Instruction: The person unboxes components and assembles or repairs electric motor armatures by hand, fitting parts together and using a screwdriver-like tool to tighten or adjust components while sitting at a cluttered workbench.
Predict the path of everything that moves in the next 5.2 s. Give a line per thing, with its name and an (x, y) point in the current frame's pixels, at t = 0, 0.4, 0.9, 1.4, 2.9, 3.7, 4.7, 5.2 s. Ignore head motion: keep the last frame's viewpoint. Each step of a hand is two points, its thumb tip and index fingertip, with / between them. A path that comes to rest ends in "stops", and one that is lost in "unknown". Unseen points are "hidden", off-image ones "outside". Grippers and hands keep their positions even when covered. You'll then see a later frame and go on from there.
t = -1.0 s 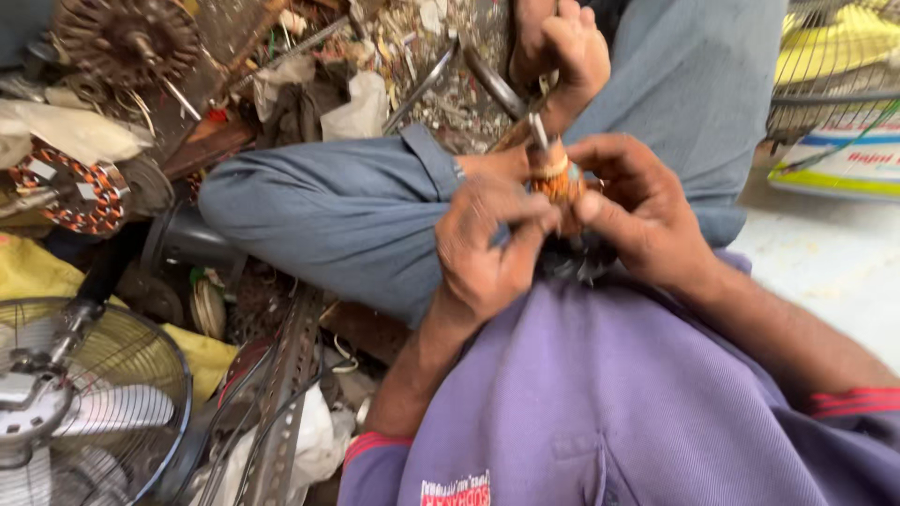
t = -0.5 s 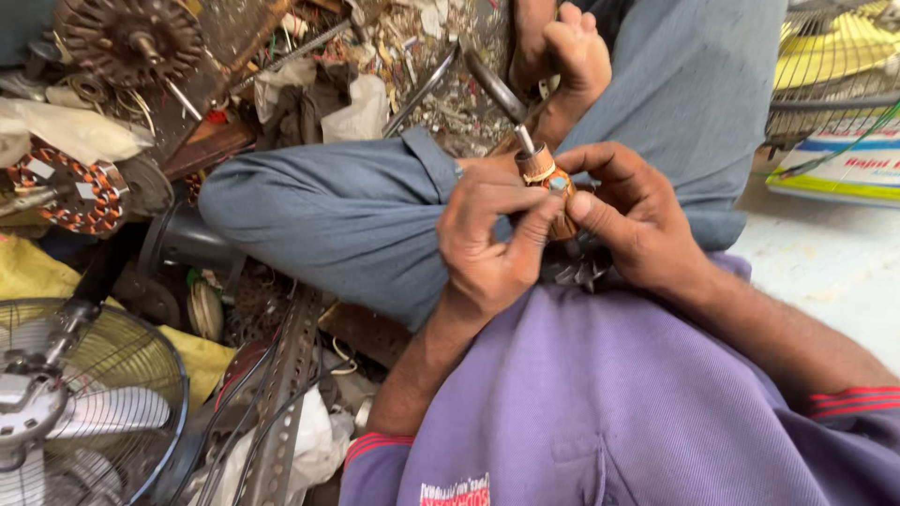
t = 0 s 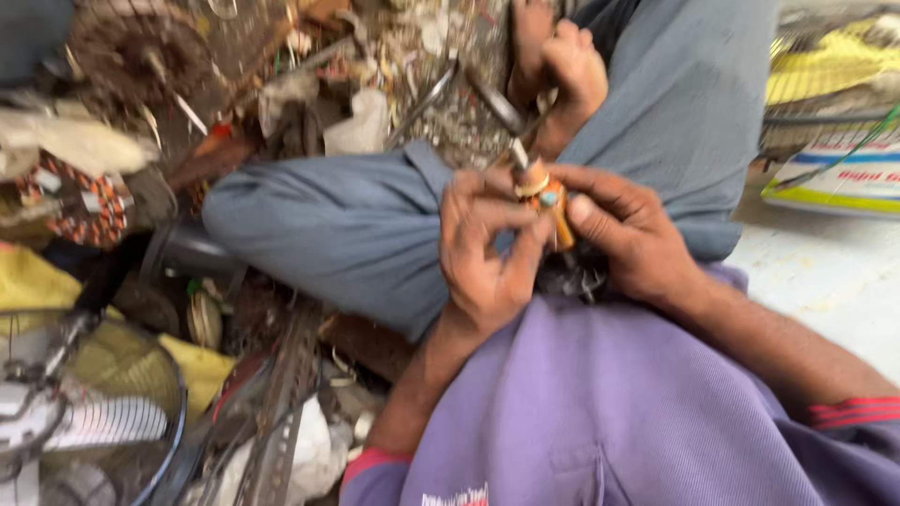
copper-wound motor armature with black fan: (550, 211) (555, 205) (563, 222) (574, 219) (589, 248) (577, 288) (523, 192) (449, 198)
left hand: (545, 220)/(526, 214) (550, 213)/(533, 214) (381, 193)/(371, 186) (222, 16)/outside (517, 248)/(520, 230) (550, 271)/(542, 233) (534, 278)/(478, 188) (452, 277)/(410, 193)
right hand: (575, 204)/(545, 175) (575, 201)/(547, 169) (590, 237)/(550, 186) (569, 254)/(560, 181) (576, 292)/(576, 193) (616, 287)/(523, 231) (544, 206)/(535, 134) (682, 50)/outside

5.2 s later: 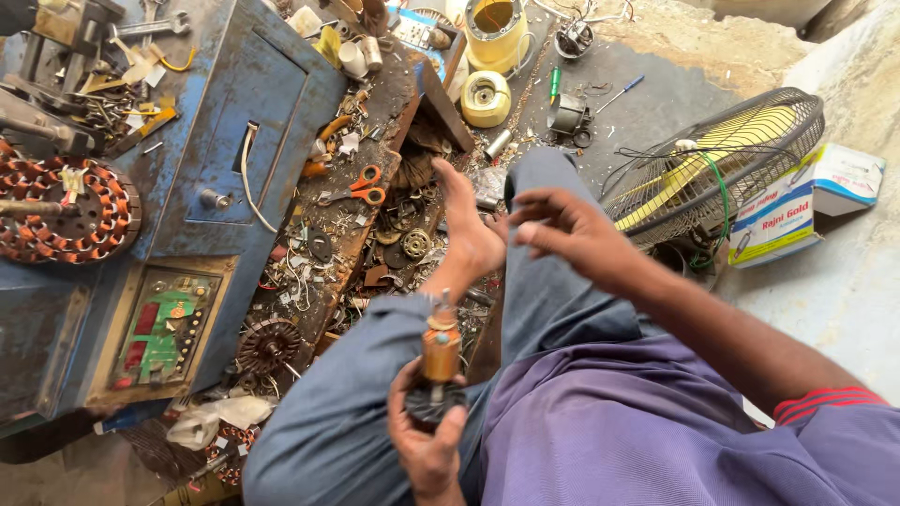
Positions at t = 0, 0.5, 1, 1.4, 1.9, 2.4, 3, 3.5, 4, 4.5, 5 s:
copper-wound motor armature with black fan: (440, 354) (392, 379) (466, 319) (448, 323) (447, 292) (496, 296) (510, 290) (453, 294) (443, 288) (434, 295) (472, 310)
left hand: (457, 407)/(417, 360) (392, 430)/(382, 374) (457, 359)/(462, 319) (439, 363)/(451, 323) (451, 332)/(451, 303) (506, 332)/(467, 308) (511, 335)/(495, 298) (452, 327)/(456, 299) (447, 324)/(448, 297) (427, 335)/(433, 303) (455, 343)/(467, 302)
right hand: (527, 231)/(517, 202) (621, 153)/(646, 101) (578, 214)/(580, 201) (591, 205)/(595, 194) (604, 211)/(610, 200) (515, 282)/(509, 278) (534, 275)/(530, 274) (539, 275)/(536, 274) (543, 273)/(539, 270) (550, 254)/(543, 253) (542, 208)/(546, 185)

